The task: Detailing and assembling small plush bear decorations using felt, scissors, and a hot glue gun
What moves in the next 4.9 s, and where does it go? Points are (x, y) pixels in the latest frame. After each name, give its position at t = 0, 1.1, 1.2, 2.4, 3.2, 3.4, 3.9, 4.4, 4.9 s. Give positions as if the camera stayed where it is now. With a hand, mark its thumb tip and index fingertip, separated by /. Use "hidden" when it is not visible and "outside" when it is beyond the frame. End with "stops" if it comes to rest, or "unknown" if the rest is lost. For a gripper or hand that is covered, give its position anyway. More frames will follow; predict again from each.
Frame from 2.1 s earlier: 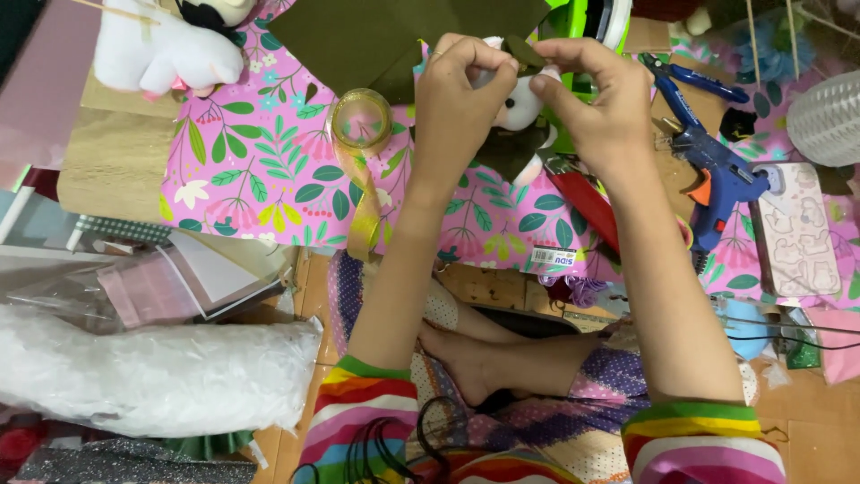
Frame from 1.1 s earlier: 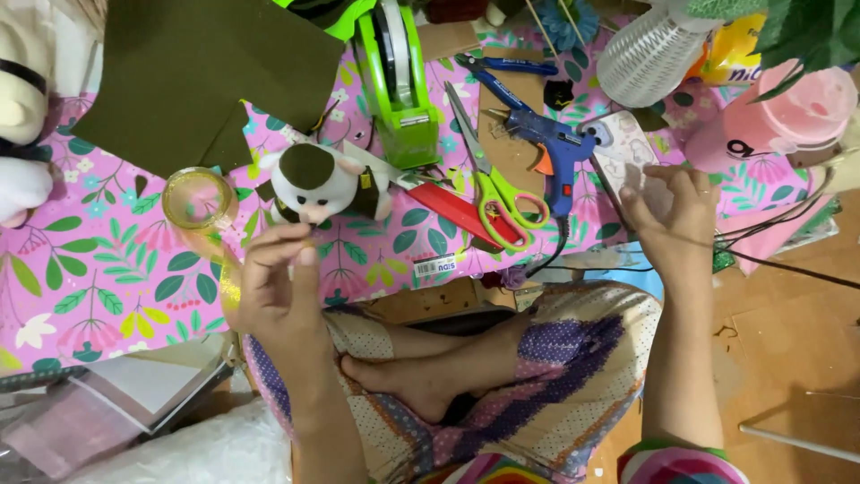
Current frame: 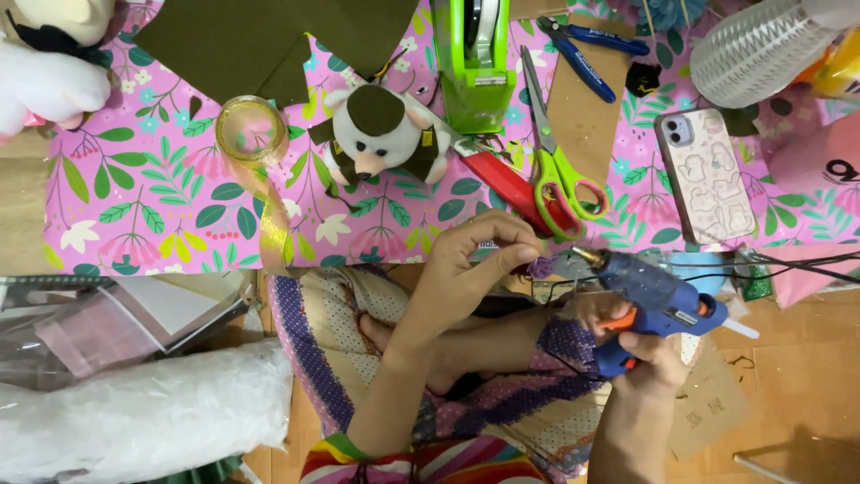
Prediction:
white plush bear in olive uniform and cap: (380, 137) (380, 137) (380, 137) (380, 137) (380, 137) (380, 137) (376, 146) (432, 193) (463, 203)
blue hot glue gun: (654, 298) (644, 303) (644, 303) (639, 306) (624, 115) (621, 107) (593, 131) stops
left hand: (535, 254)/(540, 255) (538, 265)/(543, 261) (539, 265)/(543, 260) (542, 257)/(545, 248) (413, 225)/(413, 217) (377, 200)/(374, 191) (364, 188)/(373, 181) (422, 212)/(428, 205) (465, 177)/(466, 173)
right hand: (620, 347)/(629, 288) (621, 356)/(625, 293) (622, 354)/(628, 288) (622, 358)/(625, 290) (635, 135)/(633, 127) (643, 120)/(658, 109) (435, 180)/(438, 122) (502, 202)/(496, 171) (505, 222)/(503, 195)

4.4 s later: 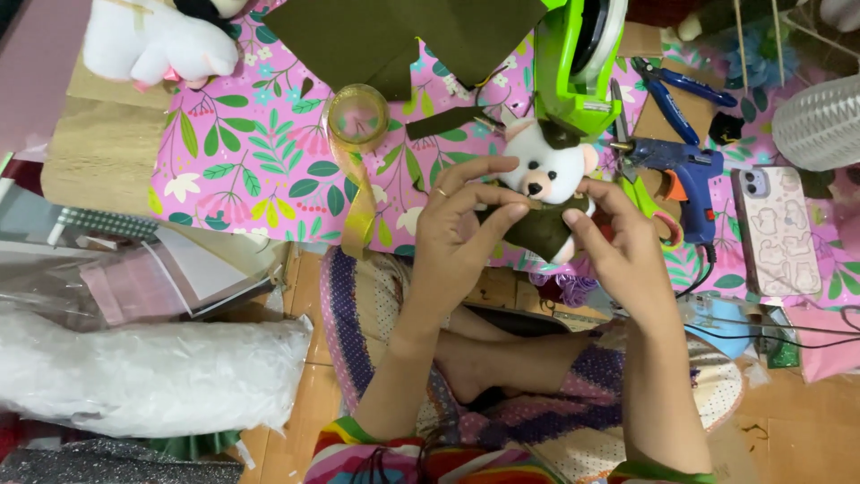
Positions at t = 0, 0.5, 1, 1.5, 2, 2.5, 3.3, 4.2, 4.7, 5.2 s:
white plush bear in olive uniform and cap: (546, 186) (571, 201) (590, 197) (590, 207) (586, 208) (577, 211) (570, 209) (561, 201) stops
left hand: (522, 204)/(527, 200) (566, 181)/(565, 178) (580, 190)/(576, 190) (582, 187)/(578, 189) (580, 185)/(573, 189) (579, 186)/(574, 188) (566, 185)/(569, 173) (572, 183)/(563, 161) (568, 183)/(561, 164) (579, 188)/(563, 160)
right hand: (572, 217)/(570, 189) (570, 238)/(570, 213) (595, 227)/(650, 159) (601, 208)/(610, 161) (596, 204)/(606, 177) (587, 199)/(602, 178) stops

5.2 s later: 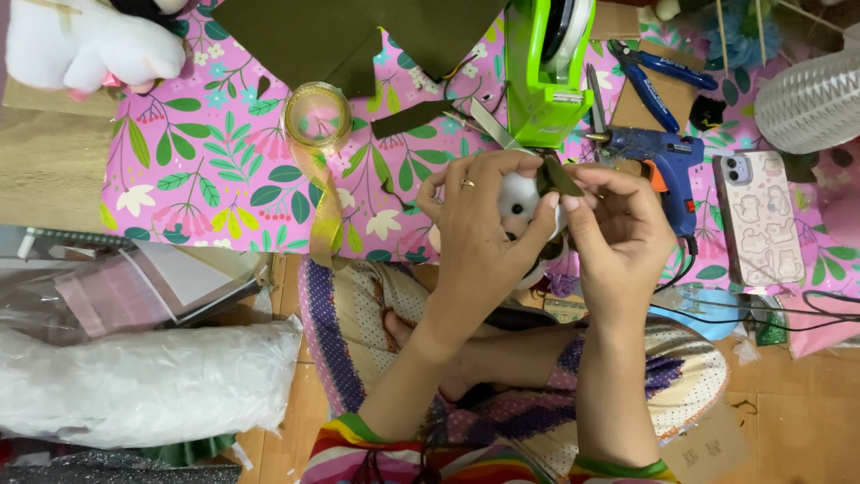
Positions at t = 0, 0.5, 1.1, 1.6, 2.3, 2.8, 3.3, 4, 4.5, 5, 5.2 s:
white plush bear in olive uniform and cap: (532, 215) (535, 218) (538, 218) (543, 205) (543, 205) (542, 205) (542, 200) (545, 201) (541, 200) stops
left hand: (559, 189)/(541, 159) (508, 176)/(531, 170) (481, 204)/(504, 217) (513, 218)/(539, 223) (525, 225)/(546, 230) (520, 224)/(544, 231) (518, 229)/(542, 238) (523, 223)/(544, 236) (514, 226)/(536, 239) stops
right hand: (566, 192)/(583, 172) (571, 204)/(587, 179) (568, 241)/(575, 217) (552, 221)/(580, 182) (554, 222)/(570, 180) (552, 224)/(574, 193) (553, 219)/(572, 181) (554, 219)/(570, 180) (551, 219)/(556, 189) stops

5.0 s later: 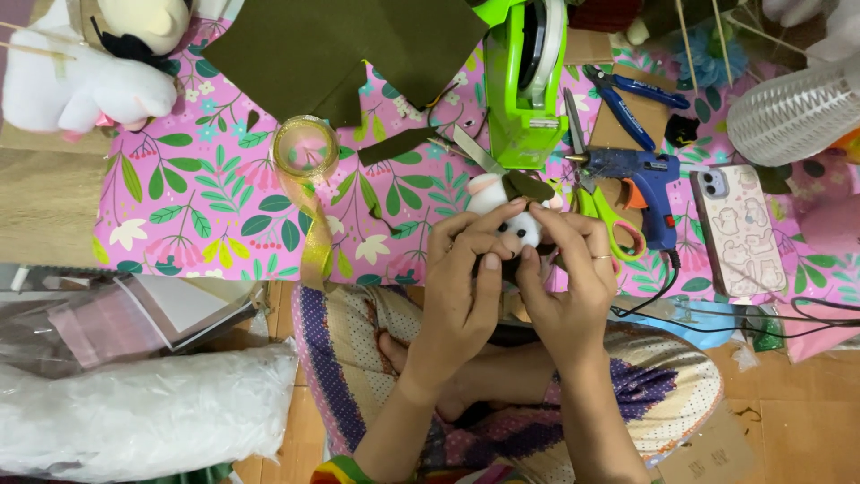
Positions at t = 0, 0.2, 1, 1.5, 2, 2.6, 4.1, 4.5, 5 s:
white plush bear in olive uniform and cap: (515, 223) (513, 224) (506, 227) (512, 226) (507, 220) (489, 213) (496, 211) stops
left hand: (492, 250)/(516, 260) (492, 249)/(515, 257) (451, 246)/(474, 265) (461, 256)/(486, 273) (481, 273)/(506, 288) (461, 282)/(488, 292) (552, 306)/(494, 238) stops
right hand: (529, 239)/(531, 208) (529, 239)/(530, 206) (544, 246)/(556, 216) (524, 246)/(536, 242) (536, 231)/(541, 240) (537, 268)/(540, 274) (578, 289)/(558, 303) (555, 311)/(555, 303) (554, 323)/(557, 305)

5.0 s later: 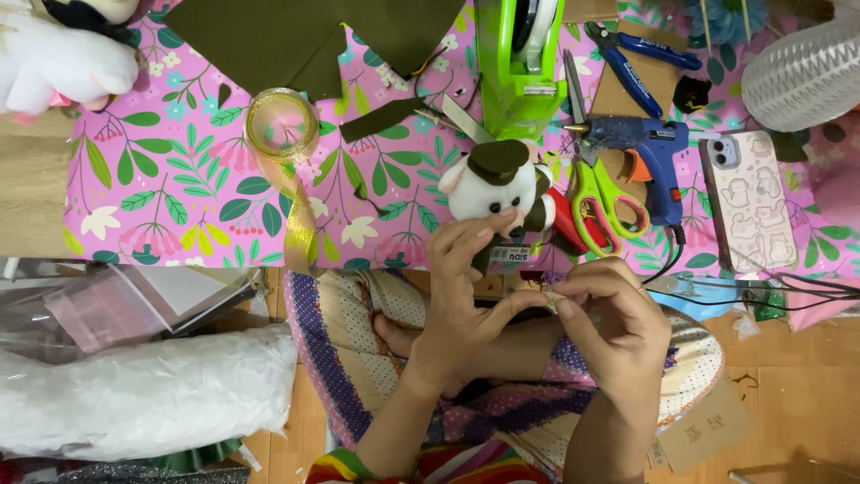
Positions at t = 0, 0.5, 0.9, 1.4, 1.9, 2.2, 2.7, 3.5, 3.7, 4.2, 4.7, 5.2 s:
white plush bear in olive uniform and cap: (494, 191) (493, 191) (495, 194) (496, 192) (494, 193) (492, 192) (511, 194) (517, 212) (517, 210) (514, 207) (515, 215) (508, 217)
left hand: (550, 294)/(491, 232) (547, 307)/(495, 229) (549, 320)/(492, 230) (548, 319)/(489, 226) (548, 315)/(489, 225) (543, 311)/(485, 222) (550, 303)/(506, 227) (521, 290)/(503, 257) (522, 291)/(505, 255) (520, 289)/(505, 251) (518, 294)/(508, 257) (530, 308)/(532, 297)
right hand: (559, 310)/(563, 291) (553, 319)/(554, 308) (552, 327)/(552, 317) (561, 310)/(568, 324) (551, 318)/(551, 305) (546, 321)/(544, 307) (569, 322)/(564, 330) (601, 300)/(578, 305) (592, 298)/(576, 295) (549, 314)/(569, 343) (556, 308)/(574, 337) (544, 314)/(537, 305)

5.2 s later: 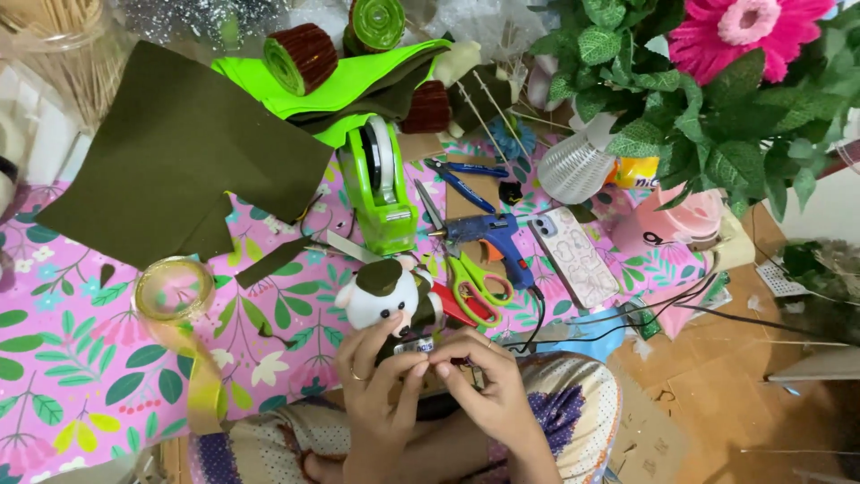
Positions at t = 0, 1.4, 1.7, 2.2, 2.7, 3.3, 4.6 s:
white plush bear in olive uniform and cap: (388, 300) (388, 343) (392, 347) (387, 353) (397, 358) (392, 370) (400, 361)
left hand: (426, 366)/(425, 357) (395, 376)/(359, 326) (394, 376)/(362, 324) (398, 375)/(364, 327) (413, 391)/(368, 330) (387, 408)/(372, 333) (408, 379)/(371, 325)
right hand: (438, 368)/(431, 362) (435, 351)/(438, 314) (457, 344)/(453, 317) (438, 350)/(442, 328) (453, 336)/(451, 333) (528, 309)/(524, 343) (449, 357)/(455, 354)

